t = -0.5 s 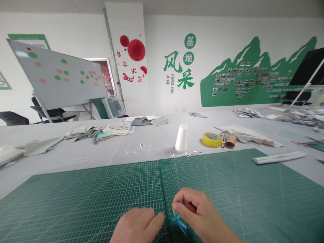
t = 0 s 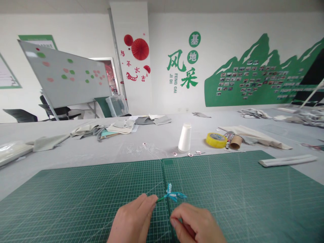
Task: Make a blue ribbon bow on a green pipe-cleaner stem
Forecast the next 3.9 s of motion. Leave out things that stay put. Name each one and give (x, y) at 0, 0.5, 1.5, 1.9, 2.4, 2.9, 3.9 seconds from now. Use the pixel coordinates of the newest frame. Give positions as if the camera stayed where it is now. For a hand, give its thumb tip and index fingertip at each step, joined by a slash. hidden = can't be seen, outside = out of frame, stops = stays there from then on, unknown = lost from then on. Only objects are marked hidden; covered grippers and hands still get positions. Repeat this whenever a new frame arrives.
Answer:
blue ribbon bow on green stem: (169, 196) (171, 196) (166, 199) (161, 193) (157, 187) (158, 189) (166, 198)
thin green thread: hidden hidden hidden (200, 222) (217, 200) (234, 180) (233, 192)
left hand: (149, 208)/(158, 201) (154, 207)/(161, 204) (163, 208)/(160, 219) (157, 202)/(156, 216) (156, 195)/(150, 209) (155, 198)/(152, 212) (161, 210)/(154, 209)
right hand: (174, 220)/(173, 231) (170, 213)/(176, 224) (161, 229)/(171, 238) (183, 198)/(186, 207) (214, 164)/(214, 163) (197, 168)/(193, 165) (161, 213)/(166, 222)

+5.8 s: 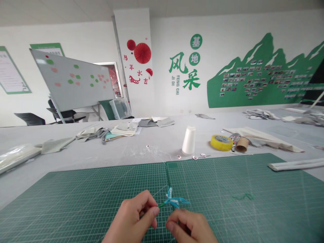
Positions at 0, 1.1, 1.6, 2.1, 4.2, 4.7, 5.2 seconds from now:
blue ribbon bow on green stem: (171, 201) outside (181, 222) (172, 203) (178, 209) (189, 226) hidden
left hand: (157, 208)/(155, 218) outside (157, 229)/(161, 238) (157, 209)/(156, 220) (163, 214)/(167, 218) (173, 233)/(175, 231) unknown

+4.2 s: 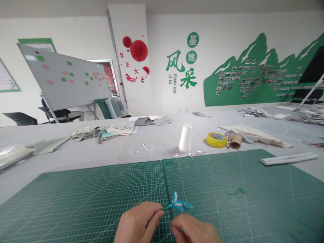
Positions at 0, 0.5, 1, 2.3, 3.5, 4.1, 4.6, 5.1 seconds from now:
blue ribbon bow on green stem: (175, 205) (185, 221) hidden (179, 210) (188, 225) outside (181, 213) (175, 202)
left hand: (159, 210)/(163, 214) (169, 227)/(171, 226) unknown

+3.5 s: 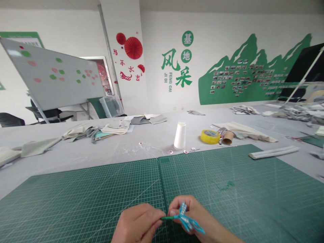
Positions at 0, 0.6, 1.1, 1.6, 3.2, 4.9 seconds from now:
blue ribbon bow on green stem: (181, 217) (185, 234) (175, 207) (169, 197) (169, 197) (175, 209)
thin green thread: (228, 185) (227, 186) (226, 187) hidden hidden (224, 193)
left hand: (159, 220)/(167, 219) (164, 228)/(168, 229) (152, 215)/(163, 210) (152, 208)/(158, 204) (152, 207)/(158, 204) (153, 215)/(164, 212)
right hand: (167, 214)/(173, 219) (171, 209)/(177, 215) (177, 215)/(176, 227) unknown

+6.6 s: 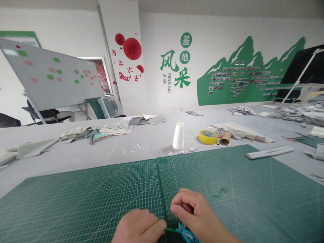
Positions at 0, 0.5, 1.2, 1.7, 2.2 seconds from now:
blue ribbon bow on green stem: (182, 231) (174, 209) (171, 203) (165, 200) (173, 226)
left hand: (159, 225)/(165, 228) (152, 215)/(161, 213) (155, 211)/(158, 218) (156, 207)/(159, 214) (163, 226)/(164, 242)
right hand: (171, 207)/(175, 217) (174, 216)/(173, 226) (174, 215)/(169, 224) (166, 226)/(162, 234) (194, 184)/(197, 192)

